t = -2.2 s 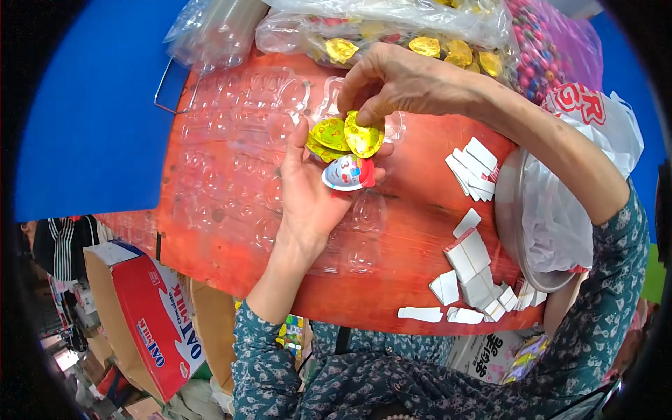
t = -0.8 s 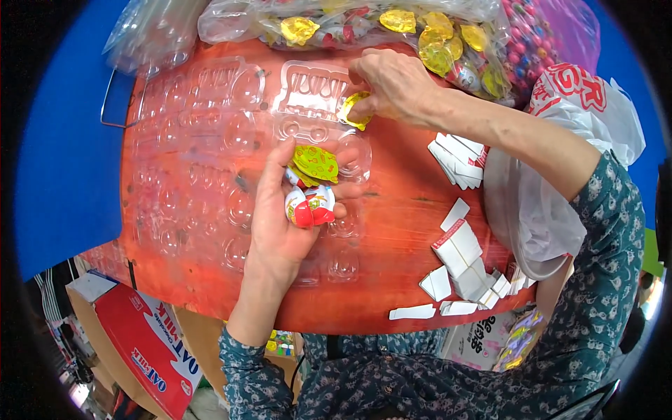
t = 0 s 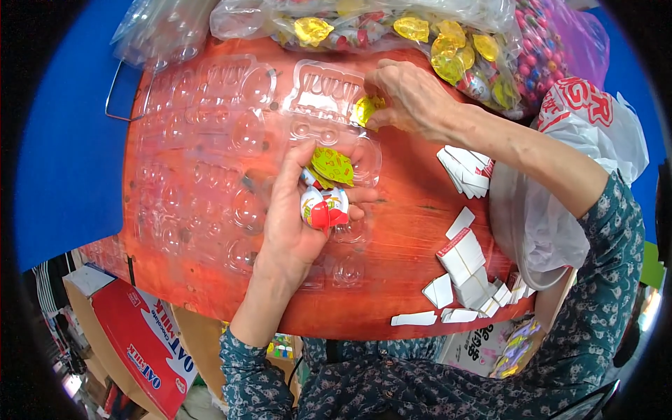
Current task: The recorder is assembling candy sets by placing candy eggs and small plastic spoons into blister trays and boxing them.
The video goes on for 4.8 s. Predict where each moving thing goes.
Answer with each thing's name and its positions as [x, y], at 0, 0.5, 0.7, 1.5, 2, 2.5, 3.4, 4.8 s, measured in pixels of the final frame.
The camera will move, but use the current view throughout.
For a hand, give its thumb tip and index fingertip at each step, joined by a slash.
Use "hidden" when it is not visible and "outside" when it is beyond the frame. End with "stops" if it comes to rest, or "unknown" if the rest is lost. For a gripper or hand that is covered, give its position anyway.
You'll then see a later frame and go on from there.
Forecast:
yellow-lidded candy egg: [332, 166] [334, 167] [336, 166] [339, 163] [346, 174] [357, 183] [372, 158] [362, 153]
yellow-lidded candy egg: [316, 180] [317, 179] [319, 178] [322, 176] [325, 185] [328, 202] [309, 199] [305, 204]
yellow-lidded candy egg: [336, 207] [337, 207] [339, 205] [341, 204] [345, 218] [339, 232] [325, 221] hidden
yellow-lidded candy egg: [314, 208] [315, 210] [316, 208] [317, 206] [321, 219] [318, 237] [311, 232] [309, 239]
left hand: [301, 142]/[343, 146] [303, 141]/[344, 146] [305, 139]/[347, 144] [307, 135]/[353, 146] [296, 135]/[364, 149] [303, 159]/[353, 169] [291, 158]/[332, 166] [287, 167]/[328, 174]
right hand: [375, 123]/[379, 95] [375, 117]/[378, 92] [378, 100]/[383, 92] [370, 94]/[366, 82] [328, 160]/[329, 158] [339, 175]/[344, 162] [360, 148]/[355, 141] [375, 149]/[377, 161]

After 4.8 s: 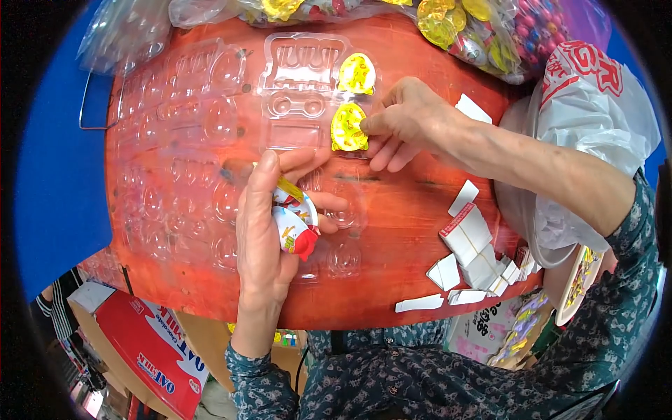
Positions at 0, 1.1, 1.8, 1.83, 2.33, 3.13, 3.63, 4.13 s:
yellow-lidded candy egg: [287, 191] [319, 250] [339, 196] [338, 199] hidden hidden [347, 220] [347, 220]
yellow-lidded candy egg: hidden [323, 293] [314, 299] [314, 299] [309, 303] [294, 289] [336, 310] [348, 253]
yellow-lidded candy egg: [295, 230] [296, 285] [317, 294] [314, 293] [294, 300] [300, 293] [298, 287] [322, 309]
left hand: [261, 152]/[311, 154] [250, 214]/[353, 228] [339, 289]/[338, 266] [338, 289]/[337, 265] [241, 262]/[308, 245] [266, 280]/[296, 259] [316, 293]/[314, 272] [329, 304]/[335, 298]
right hand: [362, 121]/[367, 135] [319, 238]/[307, 218] [336, 180]/[330, 173] [333, 180]/[328, 173] [311, 291]/[322, 277] [307, 277]/[312, 266] [334, 299]/[313, 292] [349, 234]/[351, 225]

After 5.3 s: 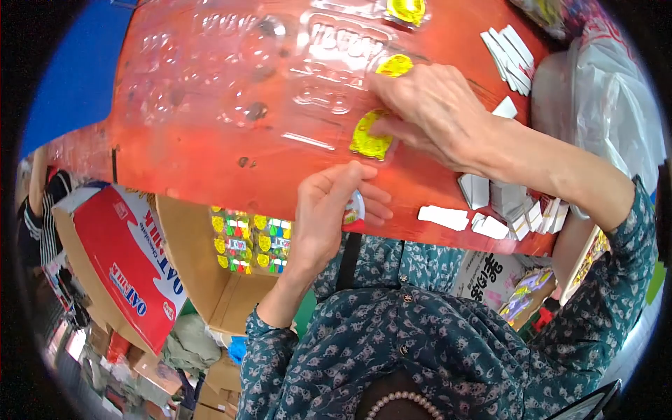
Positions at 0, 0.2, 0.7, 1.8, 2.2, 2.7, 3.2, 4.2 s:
yellow-lidded candy egg: [354, 208] [320, 219] [277, 206] [230, 107] [235, 101] stops
left hand: [347, 162]/[371, 175] [278, 167]/[342, 168] [210, 168]/[276, 108] [262, 135]/[228, 114] [246, 135]/[222, 116] unknown
right hand: [380, 126]/[387, 99] [358, 193]/[364, 166] [319, 210]/[302, 180] [256, 80]/[256, 76] [262, 91]/[252, 79] unknown

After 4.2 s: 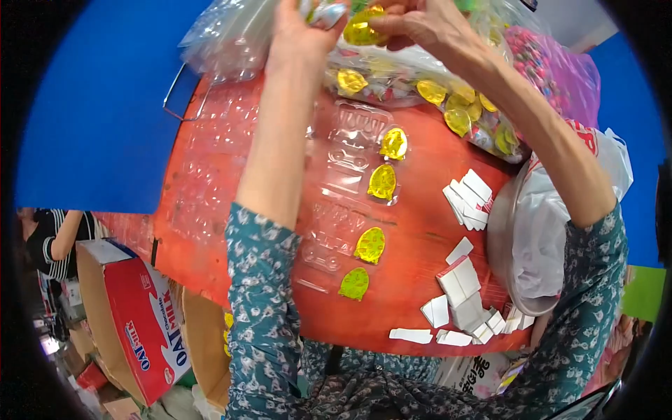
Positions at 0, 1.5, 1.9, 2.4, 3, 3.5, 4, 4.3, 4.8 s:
yellow-lidded candy egg: [364, 27] [323, 113] [318, 114] [321, 105] stops
yellow-lidded candy egg: hidden [280, 164] [281, 164] [269, 153] [309, 137] [307, 147] [304, 149] [306, 147] [308, 143]
yellow-lidded candy egg: hidden [261, 156] [261, 156] [245, 165] [241, 176] [258, 174] [249, 170] [252, 197] [245, 218]
yellow-lidded candy egg: hidden hidden hidden [258, 167] [253, 181] [268, 181] [261, 176] [270, 201] [265, 220]
left hand: outside [272, 131]/[281, 131] [270, 131]/[279, 130] [246, 136]/[258, 135] [250, 146]/[266, 144] [268, 147]/[280, 145] [252, 139]/[268, 140] [251, 164]/[271, 158] [215, 155]/[267, 156]
right hand: [379, 18]/[374, 16] [325, 101]/[330, 95] [320, 105]/[329, 99] [275, 167]/[268, 144] [312, 121]/[315, 118] [311, 131]/[320, 125] [301, 147]/[304, 139] [266, 168]/[267, 163] [271, 201]/[253, 196]

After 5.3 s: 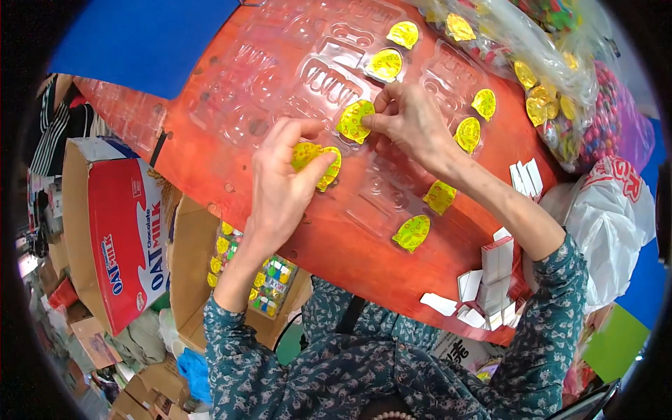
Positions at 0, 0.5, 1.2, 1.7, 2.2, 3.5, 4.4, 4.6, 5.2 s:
yellow-lidded candy egg: [306, 156] [318, 156] [279, 29] [353, 32] [385, 32] [361, 103] [285, 88] [276, 88] [273, 92]
yellow-lidded candy egg: hidden hidden hidden hidden hidden [398, 71] outside [330, 2] [330, 5]
yellow-lidded candy egg: hidden hidden hidden hidden hidden [333, 84] [260, 88] [250, 89] [245, 95]
yellow-lidded candy egg: hidden hidden hidden hidden hidden [312, 68] [233, 79] [226, 79] [223, 84]
yellow-lidded candy egg: hidden hidden hidden hidden hidden [345, 109] [274, 106] [264, 108] [260, 112]
left hand: [327, 155]/[318, 131] [333, 155]/[329, 128] [286, 2]/[291, 2] [379, 10]/[378, 13] [410, 6]/[412, 12] [316, 58]/[358, 53] [247, 62]/[294, 55] [236, 65]/[285, 55] [231, 72]/[280, 62]
right hand: [369, 121]/[379, 120] [370, 119]/[383, 112] [526, 19]/[525, 23] outside [516, 7]/[520, 2] [379, 62]/[367, 42] outside outside outside

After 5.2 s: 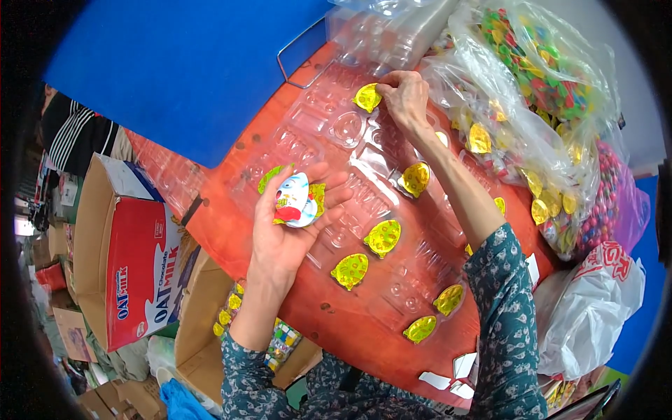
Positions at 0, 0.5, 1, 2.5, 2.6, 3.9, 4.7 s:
yellow-lidded candy egg: [316, 197] [333, 205] [334, 219] [310, 242] [310, 244] [242, 282] [266, 275]
yellow-lidded candy egg: [292, 196] [313, 196] [311, 203] [345, 127] stops
yellow-lidded candy egg: [271, 178] [285, 175] [286, 182] [301, 198] [302, 201] [302, 180] [291, 191]
yellow-lidded candy egg: [303, 214] [322, 216] [322, 222] [328, 240] [328, 243] [255, 269] [272, 242]
left hand: [280, 170]/[325, 166] [297, 166]/[333, 170] [296, 171]/[328, 172] [323, 197]/[351, 198] [325, 202]/[350, 202] [239, 247]/[264, 237] [245, 248]/[269, 232]
right hand: [382, 86]/[384, 80] [366, 95]/[370, 90] [336, 196]/[328, 188] [312, 157]/[314, 155] [302, 175]/[303, 170] [315, 164]/[316, 160] [286, 248]/[286, 236]

